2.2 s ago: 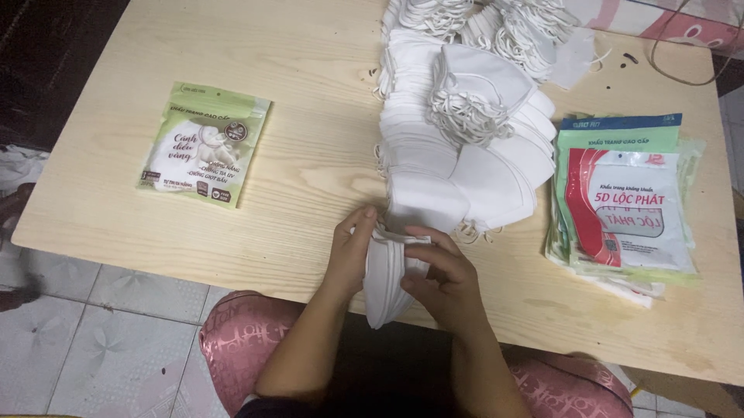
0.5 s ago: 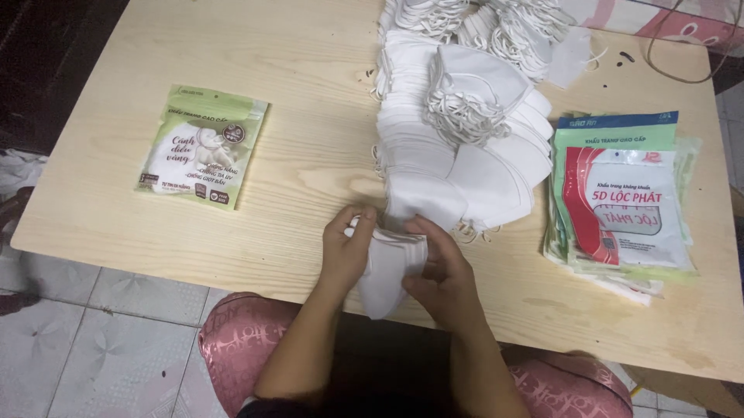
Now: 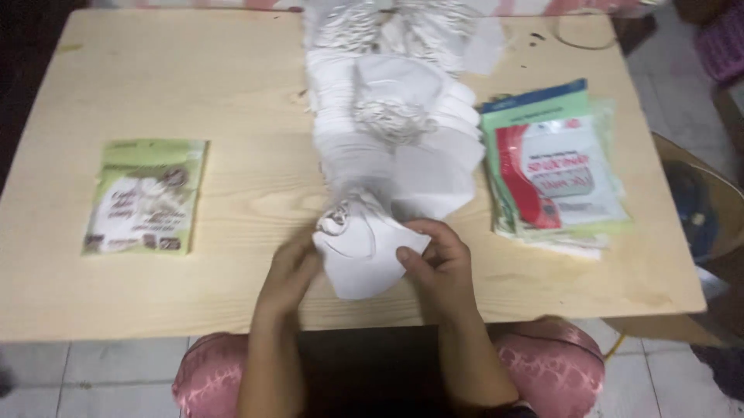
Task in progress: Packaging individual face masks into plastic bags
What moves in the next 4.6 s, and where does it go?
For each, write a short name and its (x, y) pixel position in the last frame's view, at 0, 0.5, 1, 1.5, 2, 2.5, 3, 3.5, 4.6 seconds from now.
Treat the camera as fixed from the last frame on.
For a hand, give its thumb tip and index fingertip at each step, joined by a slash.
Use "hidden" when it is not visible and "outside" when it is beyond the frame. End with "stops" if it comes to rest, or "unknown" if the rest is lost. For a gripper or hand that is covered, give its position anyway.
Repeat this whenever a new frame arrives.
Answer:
stack of white face masks: (364, 250) (376, 254) (336, 224) (221, 216) (153, 237) (206, 238) (396, 272) (438, 246) (342, 267)
red and white plastic mask bag: (558, 172) (558, 172) (558, 172) (559, 171) (451, 249) (289, 285) (270, 275) (279, 266) (262, 276)
left hand: (324, 250)/(333, 223) (363, 275)/(369, 258) (346, 260)/(347, 243) (241, 238)/(237, 213) (193, 255)/(163, 233) (235, 264)/(218, 242) (380, 294)/(391, 273) (345, 246)/(315, 218) (298, 259)/(294, 262)
right hand: (406, 251)/(413, 227) (412, 266)/(407, 229) (474, 251)/(481, 233) (535, 228)/(537, 215) (460, 240)/(445, 213) (303, 223)/(286, 210) (397, 286)/(387, 257) (447, 243)/(449, 221) (343, 270)/(347, 246)

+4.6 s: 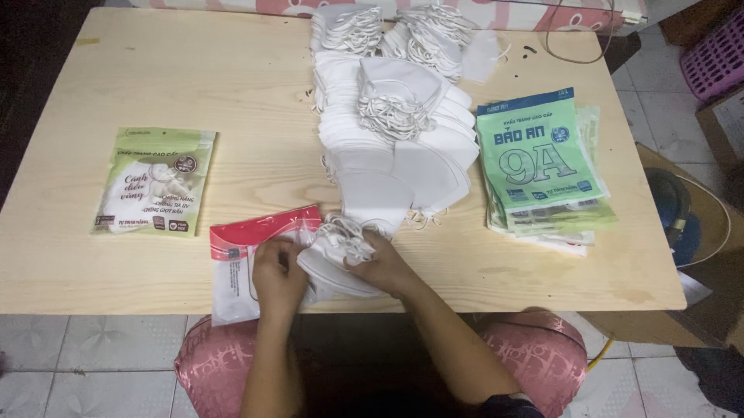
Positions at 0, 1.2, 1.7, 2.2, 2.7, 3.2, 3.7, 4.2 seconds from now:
red and white plastic mask bag: (263, 262) (267, 242) (282, 264) (282, 245) (296, 245) stops
left hand: (298, 248)/(294, 251) (304, 249)/(303, 247) (321, 259)/(315, 251) (318, 252)/(317, 255) (335, 264)/(334, 262) (334, 263)/(332, 264) (348, 271)/(340, 262) (331, 299)/(329, 276)
right hand: (340, 260)/(345, 238) (340, 266)/(347, 240) (334, 273)/(345, 246) (343, 291)/(340, 267) (344, 279)/(337, 269) (348, 266)/(334, 259) (348, 259)/(341, 248) (352, 266)/(335, 255)

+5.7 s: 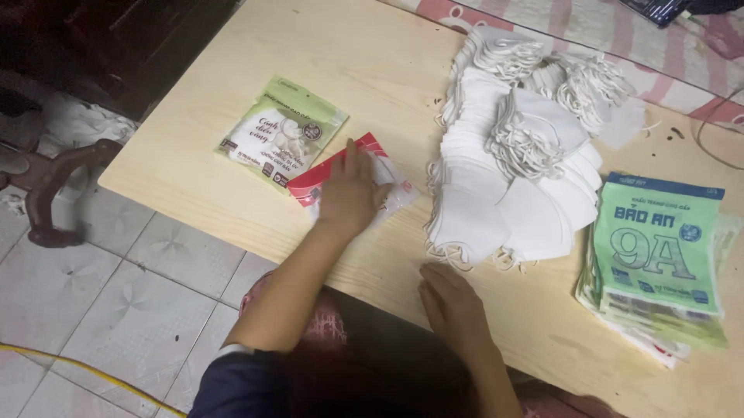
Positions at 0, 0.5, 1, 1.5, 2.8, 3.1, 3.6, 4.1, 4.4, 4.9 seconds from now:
red and white plastic mask bag: (352, 182) (344, 157) (342, 134) stops
light green filled mask packet: (281, 132) (264, 128) (255, 117) (261, 100) stops
white folded face mask: hidden hidden hidden (466, 221) (466, 219) (469, 218) (469, 229) (434, 224) (431, 232) (437, 246)
left hand: (392, 183)/(362, 153) (368, 157)/(339, 127) (329, 112)/(286, 91) (301, 116)/(259, 94) (446, 229)/(444, 206) (441, 232)/(441, 216) (445, 234)/(429, 197) (407, 212)/(419, 202) (401, 211)/(412, 204) (414, 221)/(424, 219)
right hand: (423, 289)/(422, 271) (413, 292)/(412, 274) (425, 294)/(427, 275) (424, 292)/(422, 275) (467, 233)/(492, 202) (467, 235)/(495, 201) (464, 237)/(476, 228) (476, 233)/(488, 218) (473, 223)/(484, 207) (470, 225)/(478, 209)

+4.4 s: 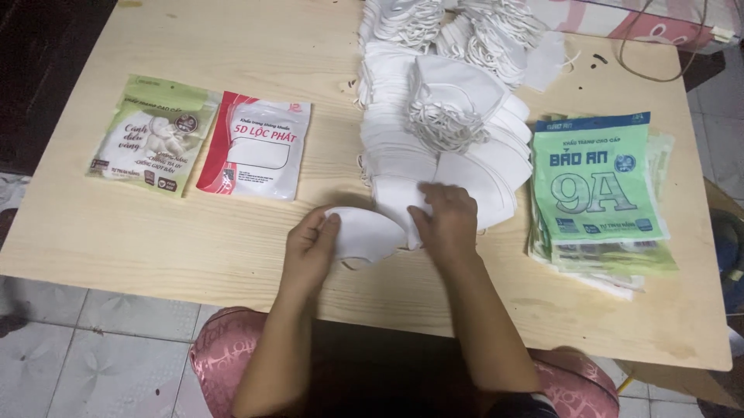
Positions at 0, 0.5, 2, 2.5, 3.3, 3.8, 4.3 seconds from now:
white folded face mask: (366, 235) (379, 244) hidden hidden hidden hidden hidden
white folded face mask: (400, 200) (401, 201) (393, 257) (396, 254) (393, 249) hidden hidden
white folded face mask: hidden (476, 191) (476, 191) (469, 189) (508, 183) (409, 252) (400, 251)
left hand: (333, 218)/(343, 207) (353, 222)/(363, 216) (361, 227)/(379, 222) (363, 233)/(375, 221) (363, 227)/(375, 219) (363, 222)/(381, 214) (368, 226)/(383, 218)
right hand: (415, 206)/(421, 187) (413, 209)/(417, 191) (401, 240)/(405, 240) (464, 186)/(484, 169) (540, 191)/(542, 184) (423, 233)/(423, 231) (412, 230)/(414, 231)

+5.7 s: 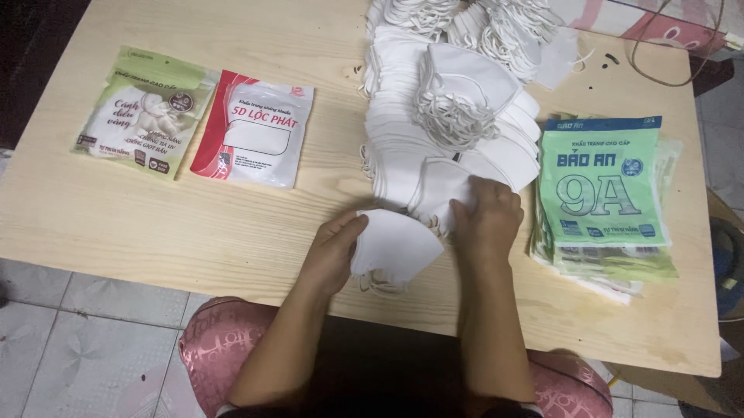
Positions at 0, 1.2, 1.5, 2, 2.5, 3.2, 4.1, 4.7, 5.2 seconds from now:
white folded face mask: (453, 192) (400, 248) (399, 249) (402, 246) (400, 245) hidden hidden hidden hidden
white folded face mask: hidden (456, 192) (456, 192) (456, 192) (455, 196) (408, 251) (400, 249) (398, 243) hidden
white folded face mask: hidden hidden hidden hidden hidden (417, 184) (417, 184) (417, 185) (415, 232)
right hand: (457, 204)/(474, 180) (413, 257)/(422, 221) (411, 257)/(421, 216) (462, 199)/(483, 179) (478, 193)/(483, 189) (432, 233)/(435, 226) (428, 201)/(437, 193) (449, 193)/(460, 186) (452, 216)/(459, 216)

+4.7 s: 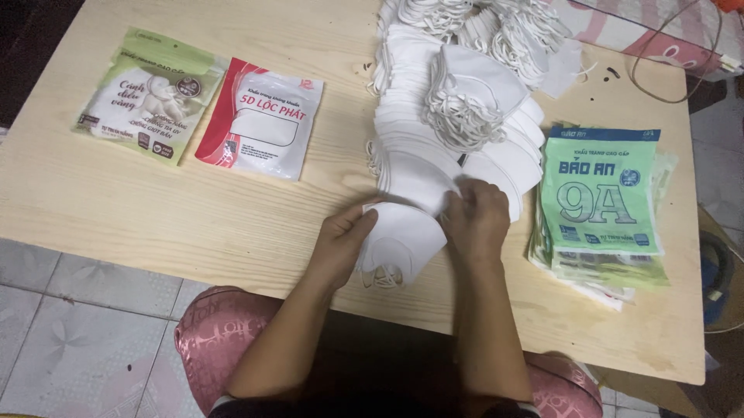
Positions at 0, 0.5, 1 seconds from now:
white folded face mask: (423, 182) (422, 228) (407, 231)
left hand: (372, 216)/(382, 206) (367, 207)/(378, 196) (359, 203)/(373, 190)
right hand: (454, 193)/(465, 186) (460, 213)/(467, 213) (446, 225)/(449, 225)

